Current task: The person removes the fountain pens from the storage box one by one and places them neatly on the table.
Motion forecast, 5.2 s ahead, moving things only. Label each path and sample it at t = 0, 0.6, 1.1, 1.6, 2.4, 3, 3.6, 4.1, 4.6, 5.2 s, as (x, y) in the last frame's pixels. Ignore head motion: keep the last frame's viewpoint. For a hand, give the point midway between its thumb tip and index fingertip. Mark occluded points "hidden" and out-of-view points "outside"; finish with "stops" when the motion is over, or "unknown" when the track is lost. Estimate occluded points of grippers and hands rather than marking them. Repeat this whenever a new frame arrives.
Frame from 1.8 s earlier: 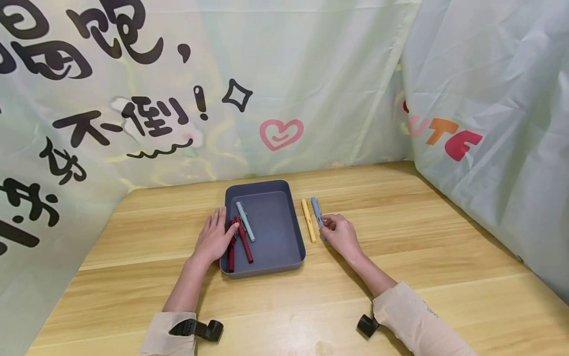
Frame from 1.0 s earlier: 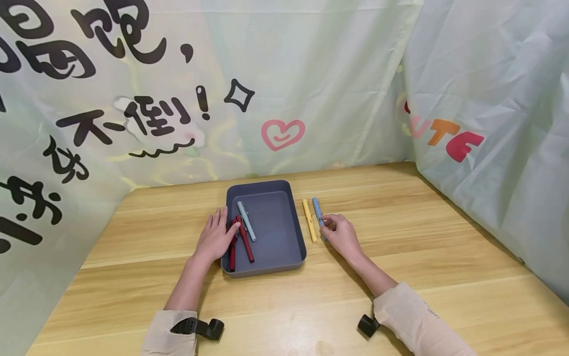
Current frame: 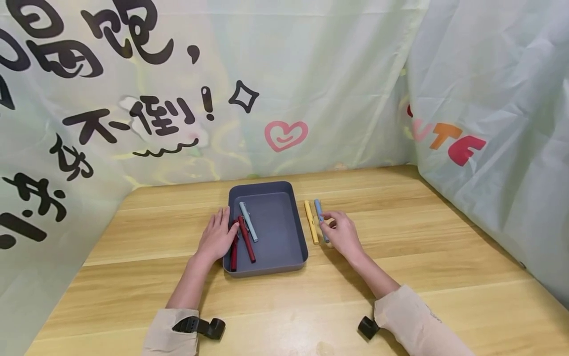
pale green fountain pen: (249, 222) (249, 222) (249, 222) (249, 222) (253, 222) (259, 222) (264, 220) (272, 221) (283, 221) (301, 219)
right hand: (325, 220) (287, 212) (257, 212) (250, 225) (256, 231) (261, 230) (265, 228) (274, 229) (287, 230) (306, 228)

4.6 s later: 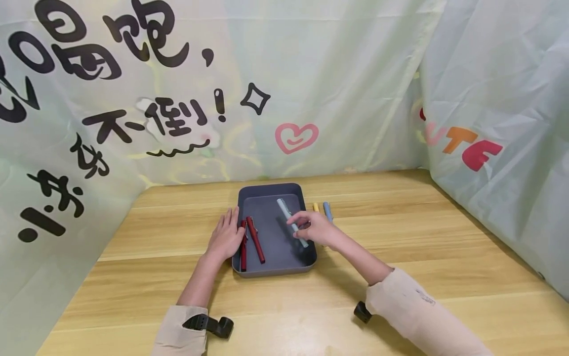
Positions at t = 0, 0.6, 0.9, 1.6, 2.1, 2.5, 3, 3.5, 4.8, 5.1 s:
pale green fountain pen: (292, 222) (310, 221) (320, 221) (333, 219) (340, 219) (342, 219) stops
right hand: (296, 231) (315, 230) (324, 229) (338, 227) (344, 224) (347, 224) stops

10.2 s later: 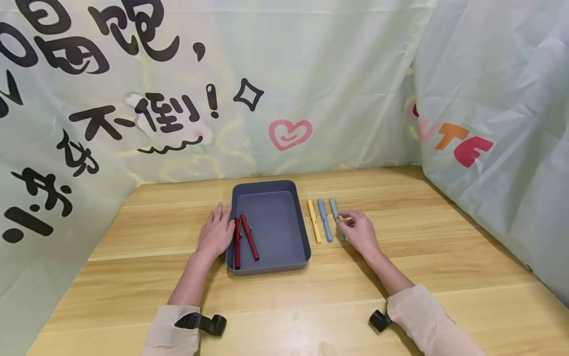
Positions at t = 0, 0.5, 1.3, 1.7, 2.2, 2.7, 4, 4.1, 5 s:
dark red fountain pen: (250, 237) (250, 237) (250, 237) (250, 237) (250, 237) (250, 237) (254, 236) (255, 235) (263, 226)
right hand: (343, 220) (330, 218) (279, 222) (259, 229) (254, 238) (251, 243) (255, 242) (256, 241) (265, 232)

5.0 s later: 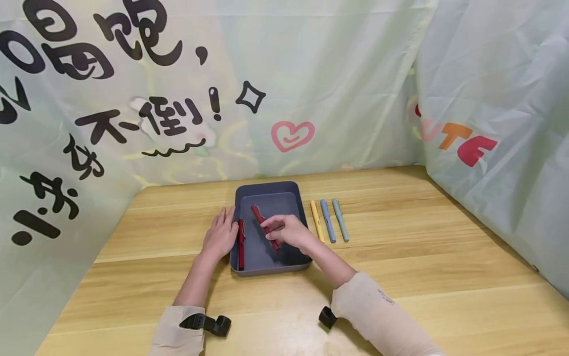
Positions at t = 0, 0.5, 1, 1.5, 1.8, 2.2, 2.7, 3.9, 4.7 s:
dark red fountain pen: (266, 227) (276, 223) (288, 218) (302, 217) (309, 216) (320, 215) (335, 213) (356, 209) (356, 213)
right hand: (268, 233) (278, 228) (291, 224) (304, 222) (313, 221) (324, 219) (338, 217) (361, 211) (361, 216)

